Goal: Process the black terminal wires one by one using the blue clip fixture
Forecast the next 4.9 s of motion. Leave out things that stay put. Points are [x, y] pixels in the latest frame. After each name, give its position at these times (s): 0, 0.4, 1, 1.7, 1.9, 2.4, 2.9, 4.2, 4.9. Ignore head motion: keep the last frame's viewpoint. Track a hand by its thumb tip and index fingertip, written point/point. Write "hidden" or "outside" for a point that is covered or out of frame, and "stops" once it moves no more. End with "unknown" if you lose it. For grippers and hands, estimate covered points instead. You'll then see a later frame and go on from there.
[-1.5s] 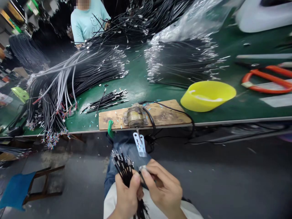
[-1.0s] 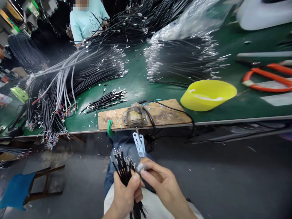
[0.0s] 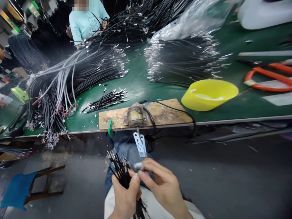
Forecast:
bundle of short black terminal wires: [127, 182] [121, 179] [124, 177] [126, 176] [126, 176] [128, 177] [128, 176] [124, 164] [124, 172]
left hand: [136, 170]/[132, 179] [129, 163]/[128, 173] [132, 165]/[132, 174] [132, 162]/[134, 174] [132, 162]/[135, 174] [138, 165]/[136, 175] [137, 160]/[136, 173] [142, 161]/[138, 165] [133, 166]/[134, 174]
right hand: [139, 167]/[138, 173] [142, 172]/[142, 182] [141, 168]/[138, 170] [142, 161]/[143, 158] [141, 162]/[138, 160] [145, 163]/[143, 174] [144, 159]/[142, 169] [141, 131]/[131, 139] [142, 166]/[136, 164]

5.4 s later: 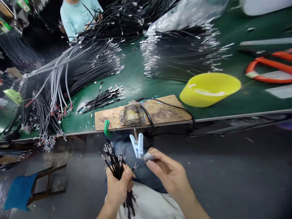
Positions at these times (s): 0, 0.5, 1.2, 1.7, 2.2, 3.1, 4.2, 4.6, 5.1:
bundle of short black terminal wires: [120, 177] [119, 177] [120, 179] [122, 178] [121, 178] [117, 178] [119, 168] [121, 178] [127, 188]
left hand: [129, 167]/[130, 175] [134, 170]/[133, 175] [134, 172]/[133, 180] [131, 171]/[131, 179] [129, 169]/[130, 177] [136, 178]/[132, 180] [138, 166]/[138, 172] [133, 171]/[136, 181] [141, 177]/[143, 176]
right hand: [145, 162]/[143, 163] [142, 163]/[144, 168] [138, 168]/[136, 172] [137, 168]/[134, 170] [136, 157]/[137, 167] [138, 143]/[141, 157] [142, 138]/[134, 147] [145, 164]/[141, 167] [133, 174]/[133, 176]

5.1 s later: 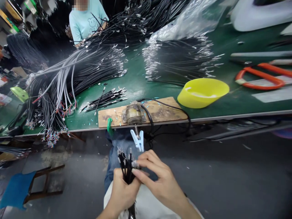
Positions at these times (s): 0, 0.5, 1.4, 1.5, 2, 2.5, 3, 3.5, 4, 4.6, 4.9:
bundle of short black terminal wires: [128, 181] [127, 180] [129, 178] [130, 179] [130, 178] [128, 176] [127, 176] [124, 176] [124, 174] [121, 161] [120, 164]
left hand: [142, 171]/[144, 170] [137, 165]/[134, 176] [141, 173]/[136, 180] [144, 175]/[138, 182] [147, 175]/[145, 179] [139, 169]/[138, 178] [137, 168]/[134, 177] [129, 157]/[127, 168] [140, 167]/[139, 171] [138, 156]/[139, 159] [137, 163]/[139, 165]
right hand: [134, 166]/[134, 168] [144, 165]/[143, 177] [146, 164]/[144, 171] [146, 162]/[145, 171] [152, 167]/[148, 175] [147, 162]/[145, 165] [147, 167]/[142, 172] [137, 166]/[139, 172] [145, 160]/[141, 164] [140, 130]/[131, 140] [143, 135]/[131, 145]

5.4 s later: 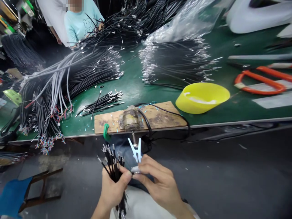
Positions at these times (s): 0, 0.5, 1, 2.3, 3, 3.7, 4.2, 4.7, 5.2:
bundle of short black terminal wires: [116, 178] [116, 172] [114, 167] [121, 184] [124, 183] [120, 178] [117, 175] [118, 174] [119, 173]
left hand: [131, 173]/[133, 182] [136, 176]/[137, 177] [134, 166]/[134, 168] [134, 175]/[132, 181] [133, 171]/[135, 185] [141, 176]/[141, 180] [137, 171]/[134, 175] [137, 169]/[135, 172] [138, 167]/[136, 172]
right hand: [133, 174]/[133, 177] [139, 159]/[136, 161] [136, 138]/[126, 146] [134, 168]/[135, 179] [138, 172]/[138, 175] [142, 170]/[141, 174] [139, 138]/[124, 143] [138, 139]/[128, 143] [141, 139]/[129, 147]

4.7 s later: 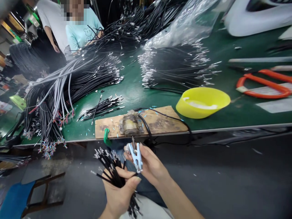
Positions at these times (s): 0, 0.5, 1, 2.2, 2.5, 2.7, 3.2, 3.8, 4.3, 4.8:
bundle of short black terminal wires: [119, 180] [120, 179] [122, 188] [125, 197] [123, 196] [123, 197] [127, 197] [125, 191] [121, 189] [123, 189]
left hand: [137, 175]/[136, 179] [139, 174]/[138, 179] [132, 179]/[138, 189] [135, 188]/[135, 194] [129, 181]/[133, 190] [132, 184]/[130, 187] [133, 180]/[136, 191] [136, 178]/[139, 190] [134, 177]/[135, 185] [135, 177]/[135, 185]
right hand: [138, 145]/[128, 148] [141, 145]/[130, 152] [139, 178]/[135, 178] [135, 174]/[137, 185] [131, 176]/[135, 185] [133, 176]/[137, 187] [141, 174]/[137, 180] [144, 175]/[140, 181] [136, 170]/[136, 176] [139, 172]/[138, 185]

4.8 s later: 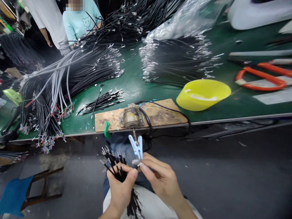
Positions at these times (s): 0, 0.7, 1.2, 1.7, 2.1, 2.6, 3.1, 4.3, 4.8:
bundle of short black terminal wires: [123, 179] [121, 179] [121, 176] [120, 178] [127, 186] [122, 181] [121, 179] [119, 167] [119, 166]
left hand: [135, 167]/[135, 175] [132, 166]/[133, 174] [139, 175]/[138, 183] [135, 175]/[138, 183] [145, 202]/[147, 204] [133, 171]/[137, 179] [144, 191]/[140, 190] [138, 165]/[135, 168] [137, 164]/[134, 169]
right hand: [139, 162]/[138, 174] [137, 162]/[135, 172] [138, 162]/[149, 180] [138, 166]/[139, 170] [139, 189]/[153, 199] [132, 167]/[129, 171] [155, 184]/[151, 198] [138, 132]/[131, 144] [141, 135]/[132, 145]

